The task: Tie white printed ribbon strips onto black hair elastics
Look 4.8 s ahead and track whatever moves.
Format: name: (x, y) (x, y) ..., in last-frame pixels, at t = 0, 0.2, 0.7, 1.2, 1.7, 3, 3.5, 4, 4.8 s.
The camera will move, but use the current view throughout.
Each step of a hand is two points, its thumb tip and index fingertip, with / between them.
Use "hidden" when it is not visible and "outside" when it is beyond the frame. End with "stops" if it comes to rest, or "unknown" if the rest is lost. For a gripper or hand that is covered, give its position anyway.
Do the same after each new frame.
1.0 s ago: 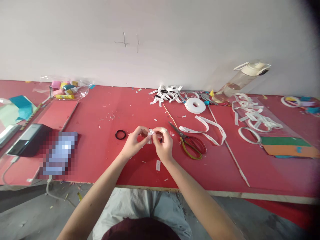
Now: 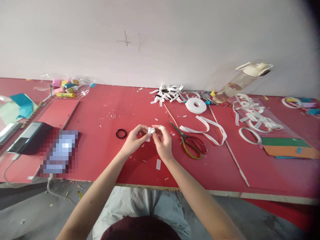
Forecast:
right hand: (153, 131)/(152, 127) (154, 132)/(152, 129) (152, 131)/(150, 133) (151, 132)/(149, 133) (151, 130)/(150, 133) (152, 131)/(148, 134) (152, 131)/(148, 135) (151, 131)/(146, 134) (153, 131)/(151, 137)

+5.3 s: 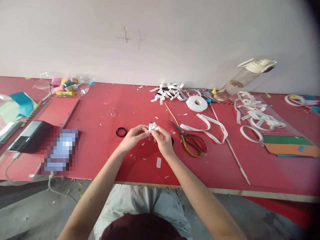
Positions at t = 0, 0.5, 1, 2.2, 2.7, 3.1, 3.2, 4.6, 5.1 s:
black hair elastic with white ribbon bow: (152, 128) (148, 128) (148, 127) (145, 127) (148, 128) (148, 128) (148, 128) (149, 131) (146, 128)
left hand: (151, 132)/(148, 136) (147, 128)/(145, 127) (146, 128)/(144, 126) (146, 127)/(144, 126) (148, 128)/(145, 127) (149, 129)/(144, 127) (148, 128)/(144, 127) (149, 130)/(148, 130) (147, 126)/(145, 128)
right hand: (152, 130)/(150, 135) (150, 131)/(147, 135) (146, 134)/(144, 134) (150, 132)/(147, 134) (146, 133)/(149, 132) (147, 134)/(152, 133) (147, 134)/(152, 133) (155, 128)/(151, 126) (155, 128)/(152, 126)

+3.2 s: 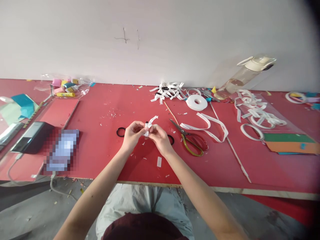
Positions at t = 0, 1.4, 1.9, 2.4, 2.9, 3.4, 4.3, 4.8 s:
black hair elastic with white ribbon bow: (148, 127) (149, 130) (146, 128) (145, 126) (145, 126) (142, 125) (145, 125) (148, 128)
left hand: (148, 127)/(144, 126) (149, 130)/(148, 129) (147, 125)/(145, 128) (147, 126)/(143, 127) (144, 125)/(142, 127) (141, 123)/(138, 127) (145, 125)/(143, 123) (146, 128)/(145, 128)
right hand: (147, 133)/(152, 133) (155, 127)/(151, 126) (155, 128)/(152, 126) (148, 131)/(148, 134) (148, 132)/(149, 135) (148, 132)/(147, 132) (148, 131)/(148, 128) (152, 127)/(153, 128)

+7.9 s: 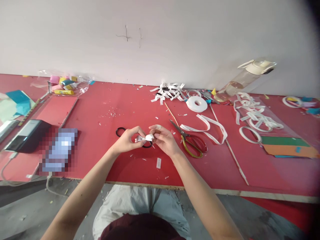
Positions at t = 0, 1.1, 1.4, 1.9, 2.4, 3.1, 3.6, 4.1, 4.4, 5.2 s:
left hand: (146, 142)/(144, 140) (148, 147)/(145, 143) (150, 147)/(146, 144) (148, 145)/(144, 142) (148, 145)/(144, 143) (148, 146)/(144, 143) (149, 142)/(147, 138) (149, 137)/(144, 134) (147, 134)/(145, 135) (149, 137)/(145, 142)
right hand: (154, 134)/(150, 129) (155, 142)/(153, 138) (152, 141)/(152, 138) (147, 140)/(147, 135) (150, 140)/(149, 130) (149, 140)/(149, 131) (153, 134)/(153, 129) (148, 134)/(149, 133) (149, 133)/(151, 133) (151, 134)/(149, 137)

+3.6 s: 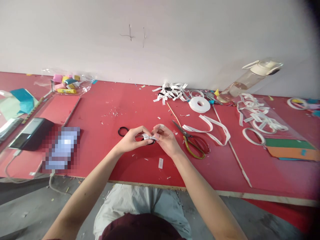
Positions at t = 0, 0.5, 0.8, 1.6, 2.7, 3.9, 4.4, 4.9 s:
left hand: (152, 141)/(150, 138) (152, 137)/(146, 134) (149, 133)/(147, 135) (152, 137)/(147, 142) (151, 137)/(140, 142) (145, 125)/(145, 133) (149, 133)/(146, 134) (150, 134)/(147, 138)
right hand: (156, 134)/(155, 129) (150, 134)/(152, 133) (152, 133)/(153, 133) (153, 134)/(151, 137) (153, 132)/(150, 131) (151, 135)/(151, 135) (150, 135)/(151, 134) (148, 137)/(150, 138)

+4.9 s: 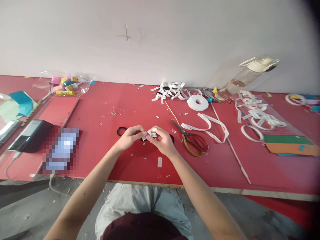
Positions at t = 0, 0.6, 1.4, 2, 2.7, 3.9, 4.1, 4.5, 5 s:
right hand: (146, 136)/(148, 137) (148, 135)/(149, 136) (150, 134)/(152, 132) (149, 139)/(153, 137) (149, 133)/(148, 131) (148, 134)/(146, 127) (149, 136)/(147, 128) (151, 132)/(147, 127) (151, 131)/(149, 130)

